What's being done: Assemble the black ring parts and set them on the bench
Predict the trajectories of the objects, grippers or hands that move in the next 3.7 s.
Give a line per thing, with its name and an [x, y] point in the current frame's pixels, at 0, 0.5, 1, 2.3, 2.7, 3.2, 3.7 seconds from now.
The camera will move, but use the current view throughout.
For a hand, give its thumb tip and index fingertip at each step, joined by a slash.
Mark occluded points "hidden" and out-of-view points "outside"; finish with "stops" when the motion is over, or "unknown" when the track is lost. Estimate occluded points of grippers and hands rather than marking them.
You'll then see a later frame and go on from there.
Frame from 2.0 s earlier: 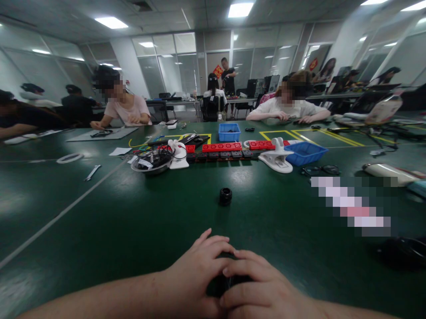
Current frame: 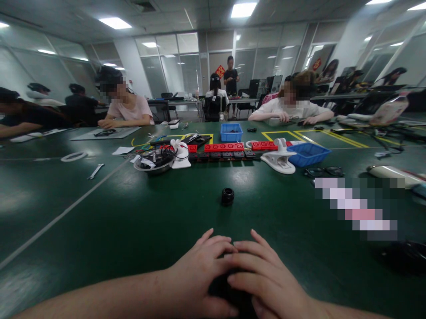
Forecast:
black ring assembly: [233, 292] [238, 287] [238, 291] [234, 293] [236, 290] [236, 275] [242, 286]
left hand: [230, 318]/[248, 265] [230, 318]/[248, 263] [230, 318]/[248, 271] outside/[249, 265] outside/[248, 261] [231, 301]/[225, 231] [233, 296]/[255, 291]
right hand: [246, 310]/[228, 286] outside/[227, 265] [234, 307]/[225, 280] [243, 309]/[225, 290] outside/[226, 281] outside/[223, 232] [241, 315]/[224, 272]

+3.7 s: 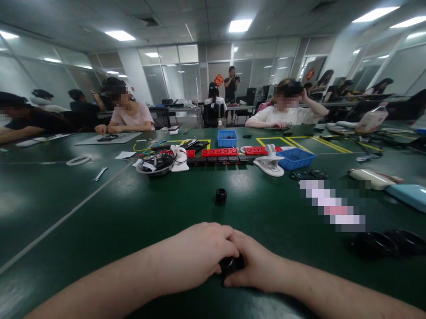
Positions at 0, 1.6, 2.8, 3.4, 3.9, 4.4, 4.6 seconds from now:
left hand: [221, 271]/[238, 266] [239, 276]/[227, 251] [233, 280]/[229, 254] [245, 277]/[229, 248] [222, 277]/[236, 267] [237, 281]/[224, 251] [235, 285]/[227, 252]
right hand: [228, 289]/[215, 255] [223, 290]/[221, 260] [223, 292]/[219, 260] [224, 292]/[216, 254] [225, 292]/[218, 260] [223, 294]/[219, 260] [222, 294]/[216, 257]

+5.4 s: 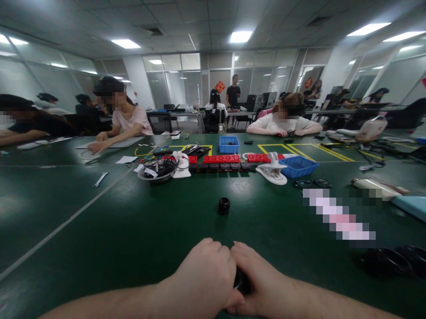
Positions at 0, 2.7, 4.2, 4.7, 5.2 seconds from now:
left hand: [241, 301]/[224, 272] [245, 300]/[231, 266] [242, 304]/[234, 276] [246, 314]/[253, 288] [238, 305]/[243, 287]
right hand: [228, 317]/[227, 279] [229, 317]/[223, 279] [228, 315]/[224, 280] outside/[214, 277] [226, 316]/[220, 282]

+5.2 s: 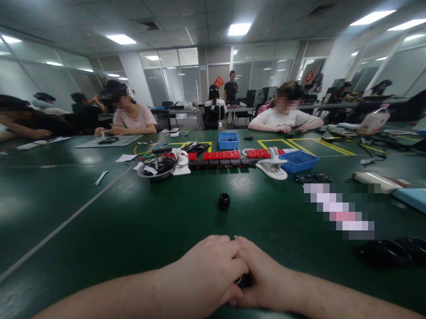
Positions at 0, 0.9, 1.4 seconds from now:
left hand: [238, 297]/[243, 280] [241, 315]/[250, 274] [232, 296]/[241, 272]
right hand: [227, 308]/[221, 275] [230, 312]/[215, 267] unknown

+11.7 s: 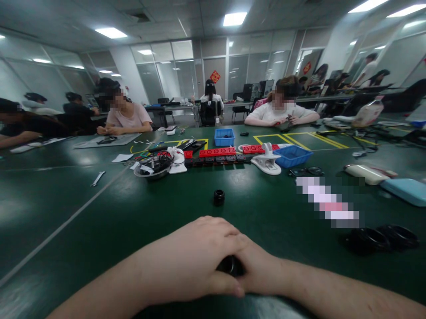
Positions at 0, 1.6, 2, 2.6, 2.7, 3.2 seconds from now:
left hand: [243, 302]/[258, 264] [222, 281]/[236, 262] [230, 279]/[224, 266] [219, 278]/[236, 262] [221, 279]/[233, 261] [225, 282]/[221, 263]

